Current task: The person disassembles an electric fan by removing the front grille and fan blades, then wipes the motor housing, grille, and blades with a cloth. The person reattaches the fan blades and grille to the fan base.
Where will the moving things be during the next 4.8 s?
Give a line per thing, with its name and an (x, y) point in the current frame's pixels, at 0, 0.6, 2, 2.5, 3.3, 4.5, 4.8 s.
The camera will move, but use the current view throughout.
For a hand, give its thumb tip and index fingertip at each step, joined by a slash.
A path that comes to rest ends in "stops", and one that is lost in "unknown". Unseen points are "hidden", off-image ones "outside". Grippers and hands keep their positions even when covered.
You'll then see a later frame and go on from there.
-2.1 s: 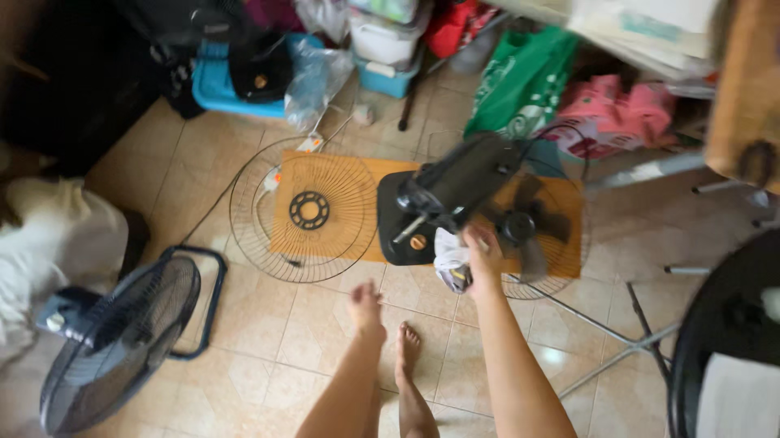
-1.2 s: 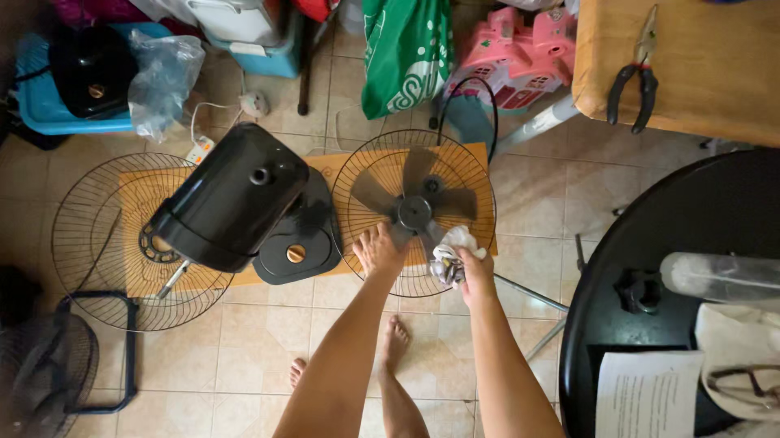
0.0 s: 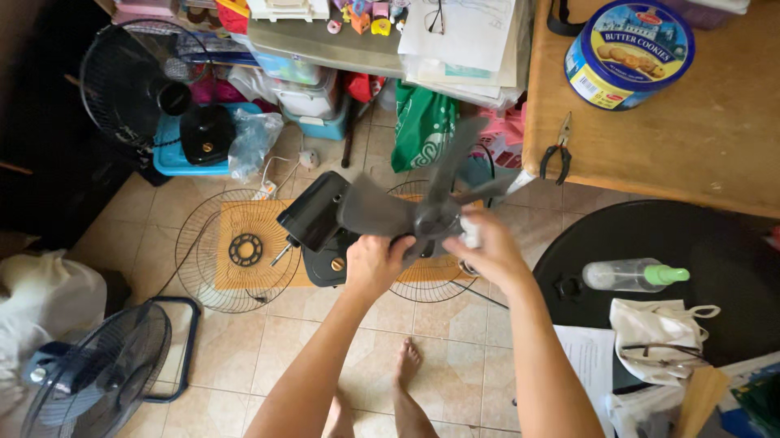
grey five-blade fan propeller: (434, 218) (366, 189) (354, 221) (257, 192) (303, 223) (364, 210) (402, 208)
crumpled white and grey cloth: (469, 237) (445, 242) (427, 262) (432, 286) (435, 265) (402, 267) (443, 247)
left hand: (412, 239)/(397, 241) (381, 220)/(382, 223) (347, 248)/(339, 235) (248, 218)/(260, 208) (303, 242)/(307, 235) (358, 238)/(363, 226) (358, 266)/(352, 263)
right hand: (461, 235)/(470, 224) (451, 227)/(452, 218) (409, 264)/(412, 252) (423, 265)/(425, 254) (452, 253)/(444, 239) (383, 265)/(384, 253) (426, 243)/(437, 226)

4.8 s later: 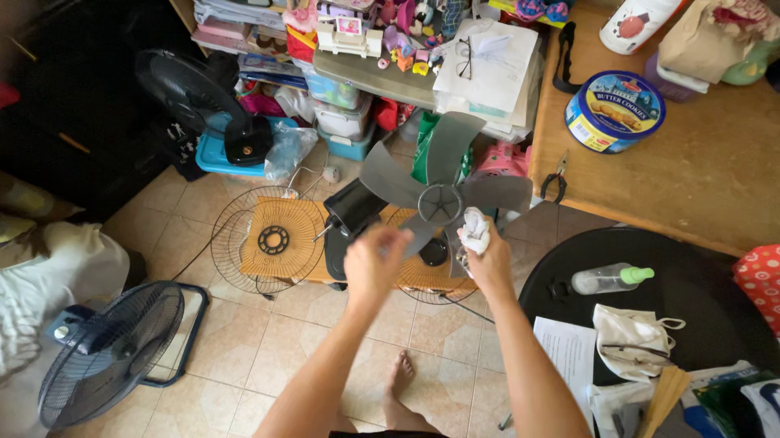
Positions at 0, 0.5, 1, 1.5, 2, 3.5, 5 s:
grey five-blade fan propeller: (440, 204) (390, 189) (375, 182) (408, 205) (393, 199) (377, 192) (367, 214)
crumpled white and grey cloth: (473, 237) (477, 243) (468, 245) (458, 234) (464, 211) (484, 245) (472, 236)
left hand: (408, 240)/(398, 240) (394, 208)/(385, 189) (380, 204)/(368, 188) (418, 226)/(412, 214) (402, 219)/(397, 211) (388, 207)/(382, 200) (370, 220)/(375, 213)
right hand: (460, 232)/(470, 220) (462, 238)/(466, 225) (517, 234)/(484, 223) (475, 224)/(461, 219) (466, 216)/(481, 202) (504, 233)/(493, 221) (470, 234)/(491, 216)

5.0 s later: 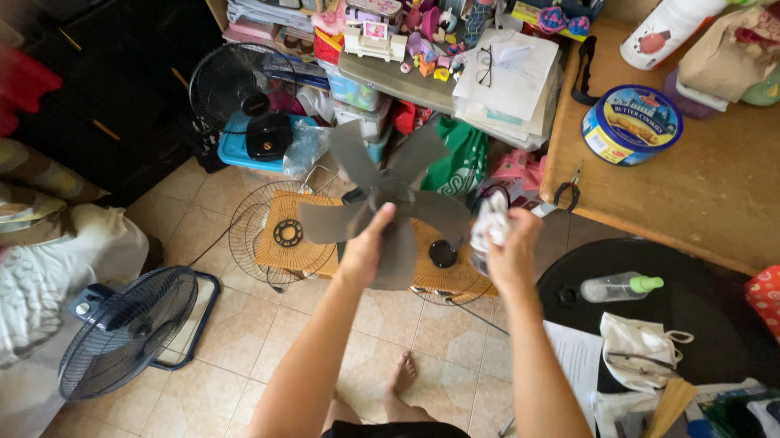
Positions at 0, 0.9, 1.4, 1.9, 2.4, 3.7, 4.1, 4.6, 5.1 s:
grey five-blade fan propeller: (388, 201) (419, 200) (402, 194) (366, 180) (410, 183) (399, 212) (402, 214) (413, 225) (392, 207)
crumpled white and grey cloth: (490, 227) (459, 236) (446, 218) (461, 247) (437, 272) (410, 217) (446, 221) (438, 214) (492, 227)
left hand: (391, 206)/(395, 201) (417, 210)/(429, 205) (404, 189)/(400, 176) (349, 184)/(377, 176) (398, 191)/(414, 192) (411, 221)/(417, 204) (421, 229)/(408, 205) (430, 246)/(415, 213) (397, 222)/(391, 199)
right hand: (488, 226)/(510, 209) (465, 219)/(449, 214) (455, 228)/(457, 204) (463, 239)/(458, 224) (445, 226)/(431, 227) (413, 225)/(405, 204) (459, 232)/(437, 205) (445, 210)/(433, 194) (502, 219)/(498, 197)

